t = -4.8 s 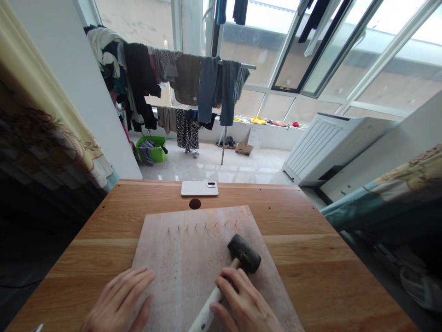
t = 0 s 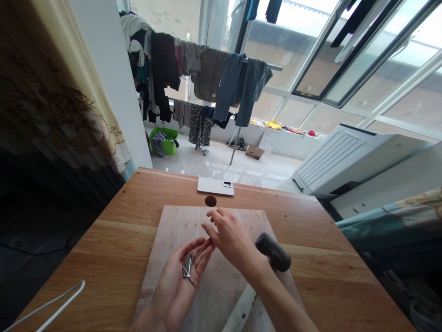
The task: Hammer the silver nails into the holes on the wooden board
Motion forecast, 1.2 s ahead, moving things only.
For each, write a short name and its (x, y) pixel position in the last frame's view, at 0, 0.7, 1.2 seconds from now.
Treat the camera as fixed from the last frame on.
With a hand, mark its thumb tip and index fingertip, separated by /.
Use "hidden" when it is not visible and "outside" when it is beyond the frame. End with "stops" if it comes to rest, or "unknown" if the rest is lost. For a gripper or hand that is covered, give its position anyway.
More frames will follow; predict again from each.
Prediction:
bunch of silver nails: (187, 267) (180, 265) (211, 262)
left hand: (193, 247)/(199, 237) (187, 245)/(188, 245) (209, 243)/(216, 247)
right hand: (205, 224)/(205, 223) (214, 261)/(201, 260) (268, 294)/(260, 292)

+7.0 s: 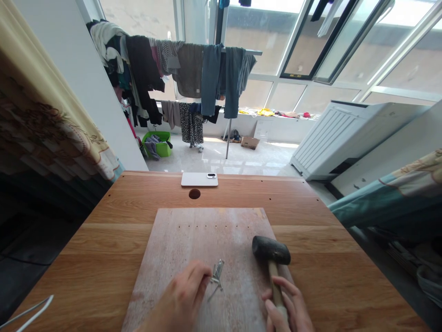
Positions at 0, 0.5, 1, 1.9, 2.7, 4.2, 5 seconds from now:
black mallet with white handle: hidden (276, 277) (276, 275) hidden (280, 256) (270, 256) (274, 255)
silver nail: (211, 278) (221, 239) (250, 224) stops
left hand: (206, 278)/(213, 285) (214, 242)/(218, 252) (247, 226)/(251, 227) (249, 223)/(257, 224) (248, 229)/(250, 229) stops

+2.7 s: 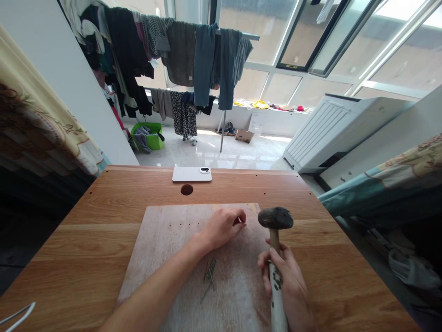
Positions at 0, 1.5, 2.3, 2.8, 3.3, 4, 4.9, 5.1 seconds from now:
black mallet with white handle: (276, 254) (265, 254) (270, 253) (267, 253) (266, 253) (264, 254) (269, 253) (269, 253)
left hand: (243, 225)/(245, 225) (242, 224)/(246, 225) (242, 225)/(246, 225) (243, 224)/(246, 223) (243, 224)/(247, 220) (243, 224)/(247, 220) (217, 281)/(217, 280) (211, 281)/(211, 282)
right hand: (270, 246)/(265, 243) (260, 258)/(254, 252) (267, 255)/(260, 252) (264, 256)/(257, 268) (263, 257)/(255, 246) (262, 258)/(255, 240) (263, 249)/(260, 260) (263, 249)/(260, 259)

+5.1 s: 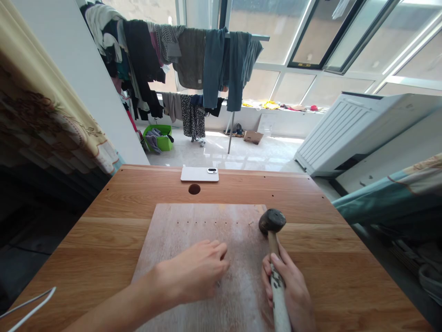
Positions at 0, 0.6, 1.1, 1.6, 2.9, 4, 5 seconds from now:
black mallet with white handle: (275, 255) (274, 255) (275, 254) (271, 248) (276, 250) (273, 250) (272, 246)
left hand: (216, 279)/(216, 279) (239, 216)/(244, 214) (236, 223)/(244, 222) (237, 223)/(243, 220) (216, 240)/(228, 238) (219, 230)/(224, 230) (224, 224)/(229, 224)
right hand: (269, 250)/(265, 261) (268, 249)/(265, 254) (269, 250)/(267, 268) (268, 248)/(260, 235) (269, 248)/(263, 253) (267, 245)/(266, 262) (265, 245)/(261, 252)

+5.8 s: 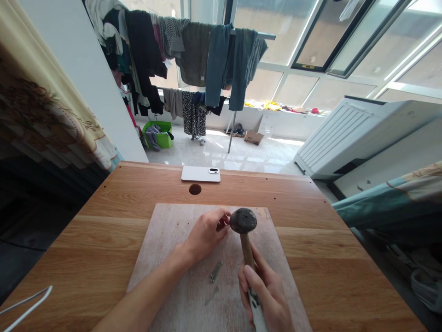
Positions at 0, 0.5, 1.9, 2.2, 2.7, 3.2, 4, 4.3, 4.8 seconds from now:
black mallet with white handle: (248, 258) (247, 259) (262, 256) stops
silver nail: hidden hidden hidden hidden hidden (216, 271) (203, 232) (186, 259) (205, 255)
left hand: (226, 227)/(234, 220) (227, 226)/(234, 220) (214, 285)/(218, 286) (211, 283)/(211, 288) (209, 282)/(209, 290) (218, 282)/(210, 277) (205, 229)/(205, 227) (184, 260)/(189, 260) (192, 260)/(204, 263)
right hand: (248, 262)/(240, 240) (246, 261)/(239, 240) (259, 258)/(252, 238) (258, 256)/(250, 249) (260, 255)/(254, 265) (260, 256)/(251, 253) (260, 255)/(250, 242) (261, 256)/(252, 258) (259, 258)/(249, 255)

